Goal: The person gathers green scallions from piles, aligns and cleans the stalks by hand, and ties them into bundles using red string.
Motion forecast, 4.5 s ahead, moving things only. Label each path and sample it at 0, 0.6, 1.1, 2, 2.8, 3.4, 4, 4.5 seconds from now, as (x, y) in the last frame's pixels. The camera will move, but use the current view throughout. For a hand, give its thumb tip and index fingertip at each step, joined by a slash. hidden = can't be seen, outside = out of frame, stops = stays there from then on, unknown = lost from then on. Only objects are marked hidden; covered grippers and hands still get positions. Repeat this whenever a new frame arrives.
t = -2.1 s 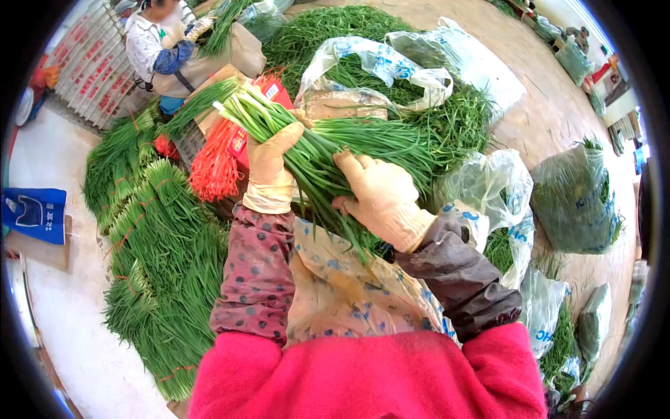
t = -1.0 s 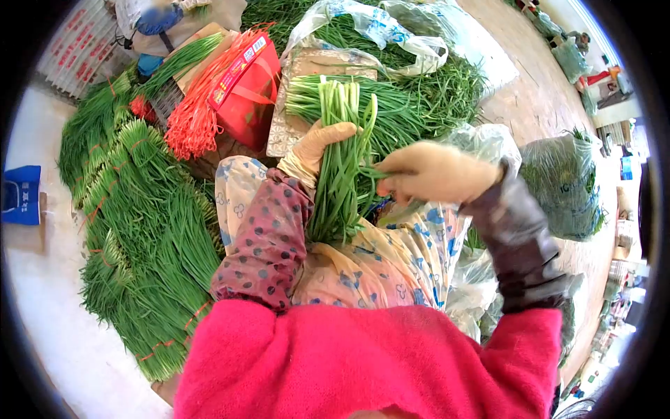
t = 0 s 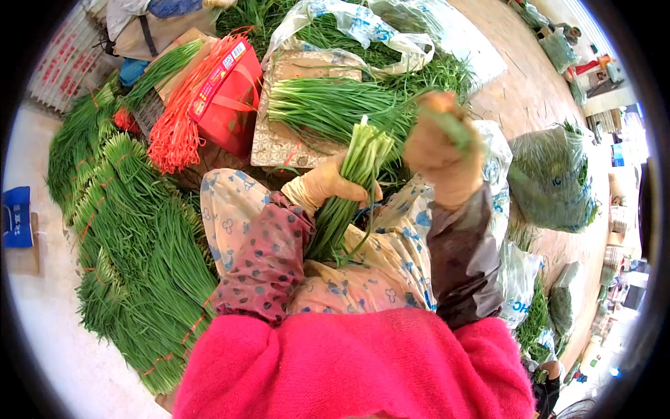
bunch of trimmed green scallions: (351, 186) (259, 137) (232, 111) (266, 152) (322, 93) (330, 105) (332, 98) (321, 104)
left hand: (367, 196)/(377, 175) (248, 112)/(269, 76) (188, 76)/(179, 30) (271, 144)/(242, 94) (297, 105)/(296, 106) (265, 103)/(268, 108) (302, 115)/(316, 91) (308, 112)/(317, 92)
right hand: (473, 115)/(446, 119) (400, 212)/(408, 189) (312, 188)/(310, 139) (275, 210)/(288, 137) (341, 101)/(337, 73) (332, 116)/(326, 89) (329, 114)/(323, 86) (307, 59)/(306, 58)

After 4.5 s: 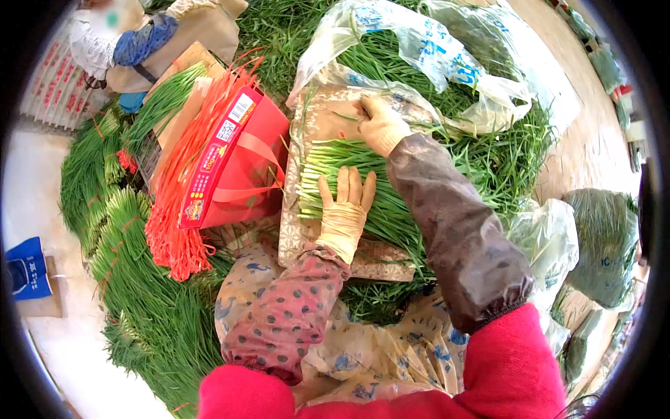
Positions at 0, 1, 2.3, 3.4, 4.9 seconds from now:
bunch of trimmed green scallions: (375, 191) (370, 190) (426, 195) (404, 200) (408, 188)
red tying string: (341, 136) (340, 139) (345, 246) (373, 256) (377, 148)
left hand: (355, 200)/(370, 173) (360, 203)/(360, 182) (349, 223)/(367, 195) (360, 247)/(362, 245) (371, 165)/(373, 169)
right hand: (357, 113)/(354, 108) (347, 140)/(355, 134) (374, 155)/(371, 153) (372, 153)/(375, 147) (373, 159)/(371, 147)

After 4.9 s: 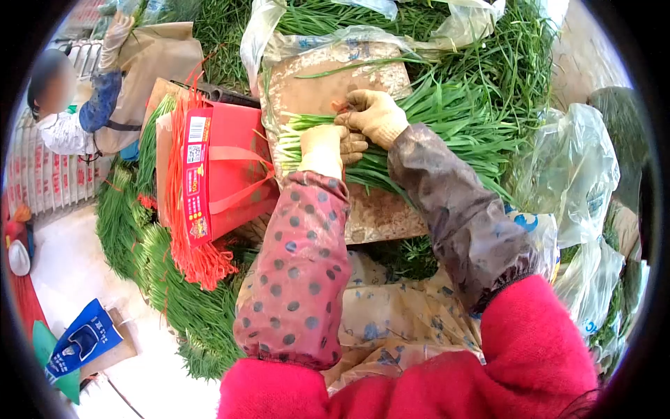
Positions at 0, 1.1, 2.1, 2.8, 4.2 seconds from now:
bunch of trimmed green scallions: (393, 136) (400, 128) (339, 133) (394, 119) (390, 102)
red tying string: (339, 108) (317, 126) (303, 186) (345, 143) (333, 117)
left hand: (344, 126)/(350, 128) (347, 145)/(343, 131) (283, 172)/(275, 159) (342, 134)/(336, 126) (336, 174)/(319, 115)
right hand: (341, 120)/(336, 108) (325, 119)/(315, 110) (415, 2)/outside (521, 106)/(478, 51) (323, 107)/(320, 103)

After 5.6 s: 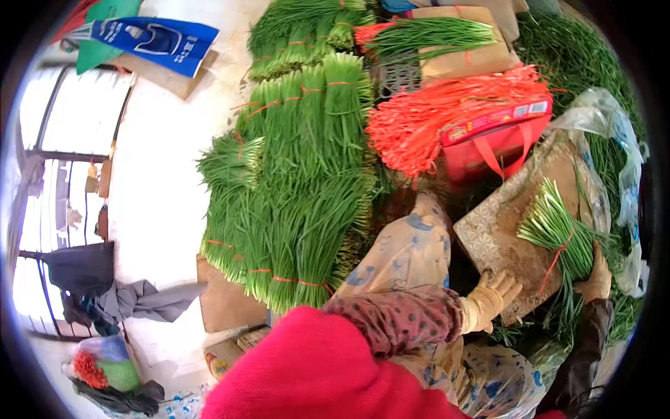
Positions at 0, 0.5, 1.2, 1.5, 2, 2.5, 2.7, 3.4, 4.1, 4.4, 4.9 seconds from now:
bunch of trimmed green scallions: (563, 236) (523, 281) (61, 210) (152, 118) (234, 148) (232, 138) (229, 139) (210, 161) (210, 161) (210, 161) hidden
red tying string: (560, 250) (536, 268) (123, 165) (145, 138) (198, 135) (231, 136) (231, 136) (231, 136) hidden hidden hidden
red tying string: hidden hidden hidden hidden hidden hidden hidden (387, 144) (339, 116) (346, 86) (556, 121)
left hand: (488, 337)/(516, 284) (512, 351)/(499, 273) (158, 181)/(117, 150) (144, 137)/(121, 128) (238, 151)/(237, 121) (274, 129)/(265, 108) (268, 139)/(265, 113) (392, 149)/(378, 145) (296, 107)/(301, 108) (292, 53)/(298, 45) unknown
right hand: (578, 289)/(599, 240) (522, 342)/(552, 316) (347, 282)/(317, 231) (432, 284)/(438, 265) (436, 288)/(447, 280) (435, 297)/(444, 290) (450, 295)/(460, 288) (273, 406)/(274, 397) outside outside outside

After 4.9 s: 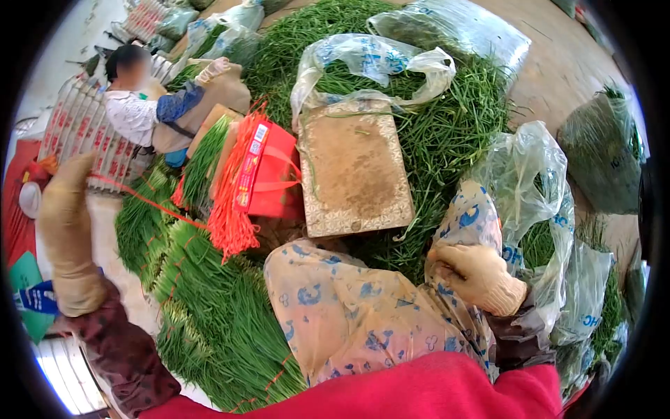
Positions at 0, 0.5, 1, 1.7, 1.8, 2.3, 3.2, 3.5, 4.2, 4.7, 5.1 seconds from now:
red tying string: (152, 203) (334, 197) (341, 188) stops
handful of untrimmed green scallions: hidden hidden hidden hidden hidden (340, 73) (365, 70) (381, 62) (435, 126) (379, 175) (377, 91)
clear plastic bag with blue print: (372, 68) (372, 68) (372, 68) (309, 90) (304, 95) (323, 83) (377, 67) stops
left hand: (82, 182)/(93, 156) (331, 149)/(332, 150) (330, 101)/(334, 91) (316, 92)/(310, 83) (316, 92)/(309, 83) (307, 91)/(298, 84) (359, 68)/(372, 66) (386, 100)/(365, 79) (435, 159)/(458, 154) (394, 177)/(398, 165) (401, 145)/(380, 119)
right hand: (442, 271)/(436, 257) (343, 208)/(330, 204) (353, 88)/(350, 86) (322, 86)/(320, 77) (319, 85)/(319, 76) (329, 66)/(330, 59) (365, 88)/(369, 60) (381, 56)/(384, 49) (482, 108)/(489, 100) (484, 226)/(487, 195) (392, 156)/(413, 73)

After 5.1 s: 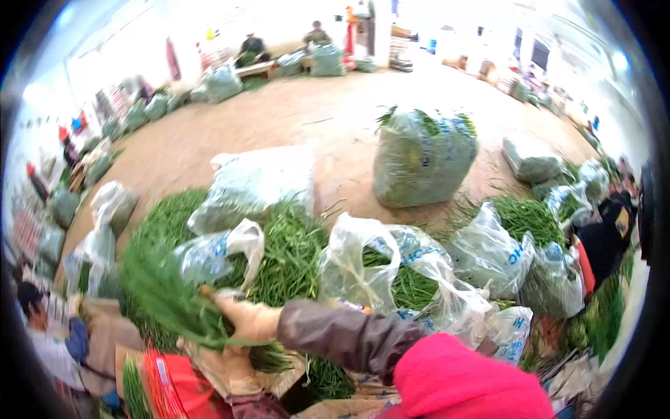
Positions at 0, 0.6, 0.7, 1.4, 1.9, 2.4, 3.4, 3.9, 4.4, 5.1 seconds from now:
handful of untrimmed green scallions: (199, 309) (195, 324) (209, 313) (285, 392) (263, 378) (294, 406) outside outside outside outside
left hand: (237, 331)/(215, 323) (240, 341)/(211, 318) (240, 341)/(207, 321) (277, 384)/(300, 368) (284, 391)/(285, 376) outside outside outside outside outside
right hand: (230, 346)/(210, 285) (218, 342)/(204, 313) (208, 327)/(206, 307) (290, 415)/(265, 407) (309, 402)/(296, 397) (310, 335)/(284, 347) (293, 413)/(282, 407) (303, 373)/(303, 364) (302, 381)/(310, 373) (300, 393)/(300, 394)

